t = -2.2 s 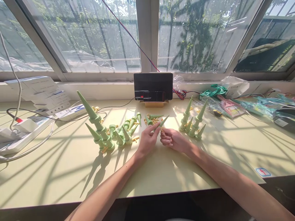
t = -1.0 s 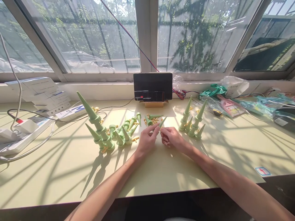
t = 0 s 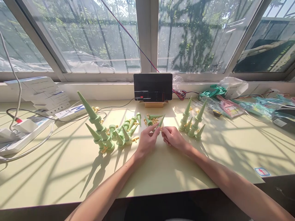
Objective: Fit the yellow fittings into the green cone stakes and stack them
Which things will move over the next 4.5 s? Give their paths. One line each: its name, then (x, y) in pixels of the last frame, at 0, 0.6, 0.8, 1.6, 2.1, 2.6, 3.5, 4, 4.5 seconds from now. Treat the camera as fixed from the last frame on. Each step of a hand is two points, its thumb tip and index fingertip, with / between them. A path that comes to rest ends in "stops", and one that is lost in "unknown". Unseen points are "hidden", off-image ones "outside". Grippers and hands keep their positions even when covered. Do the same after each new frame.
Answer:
left hand: (161, 128)/(159, 123) (160, 127)/(160, 123) (160, 128)/(160, 123) (165, 132)/(164, 124) (164, 133)/(161, 122) (163, 131)/(162, 123) (159, 125)/(162, 133) (157, 124)/(163, 126) (154, 123)/(160, 122)
right hand: (161, 127)/(166, 137) (162, 128)/(164, 137) (162, 127)/(165, 137) (161, 127)/(166, 137) (160, 128)/(165, 138) (160, 128)/(165, 139) (157, 134)/(159, 135) (157, 134)/(161, 136) (158, 131)/(161, 135)

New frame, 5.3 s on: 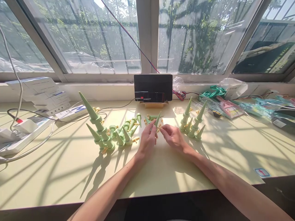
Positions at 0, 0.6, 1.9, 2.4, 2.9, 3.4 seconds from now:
green cone stake: (157, 122) (160, 126) (161, 135) stops
small yellow fitting: (159, 128) (159, 130) (163, 130) (165, 129) (169, 125) (169, 125)
left hand: (156, 125)/(156, 120) (159, 126)/(162, 125) (165, 139)/(164, 135) (165, 142)/(162, 138) (158, 128)/(157, 131) (153, 126)/(152, 128)
right hand: (160, 129)/(161, 133) (158, 131)/(160, 133) (164, 130)/(163, 134) (167, 128)/(166, 133) (169, 124)/(167, 127) (169, 125)/(167, 127)

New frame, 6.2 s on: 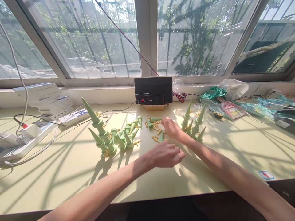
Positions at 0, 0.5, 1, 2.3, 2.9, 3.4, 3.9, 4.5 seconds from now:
small yellow fitting: (162, 122) (163, 124) (165, 127) (154, 148) (158, 153) (160, 153) (164, 138) (167, 127)
left hand: (179, 153)/(174, 158) (203, 142)/(188, 139) (230, 139)/(210, 139) (263, 121)/(263, 138) (247, 123)/(252, 136) (238, 124)/(245, 136) (192, 118)/(185, 128) (166, 138)/(163, 141)

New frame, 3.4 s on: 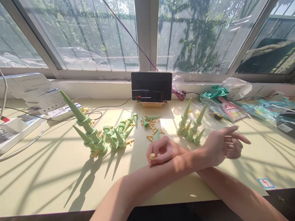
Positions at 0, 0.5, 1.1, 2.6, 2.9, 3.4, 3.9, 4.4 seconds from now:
green cone stake: (157, 135) (157, 137) (157, 139) (152, 128) stops
small yellow fitting: (153, 157) (159, 140) (163, 127) (166, 124) (163, 125) (161, 126) (159, 127) (158, 128)
left hand: (241, 128)/(247, 142) (190, 120)/(182, 130) (162, 139)/(158, 141) (156, 134)/(157, 129) (155, 133)/(155, 127) (154, 131)/(155, 127) (155, 132)/(155, 127) (156, 133)/(157, 127)
right hand: (153, 166)/(159, 164) (159, 132)/(161, 135) (163, 127)/(163, 121) (166, 122)/(166, 125) (163, 125)/(163, 126) (163, 126)/(162, 125) (161, 127)/(162, 128) (161, 127)/(161, 131)

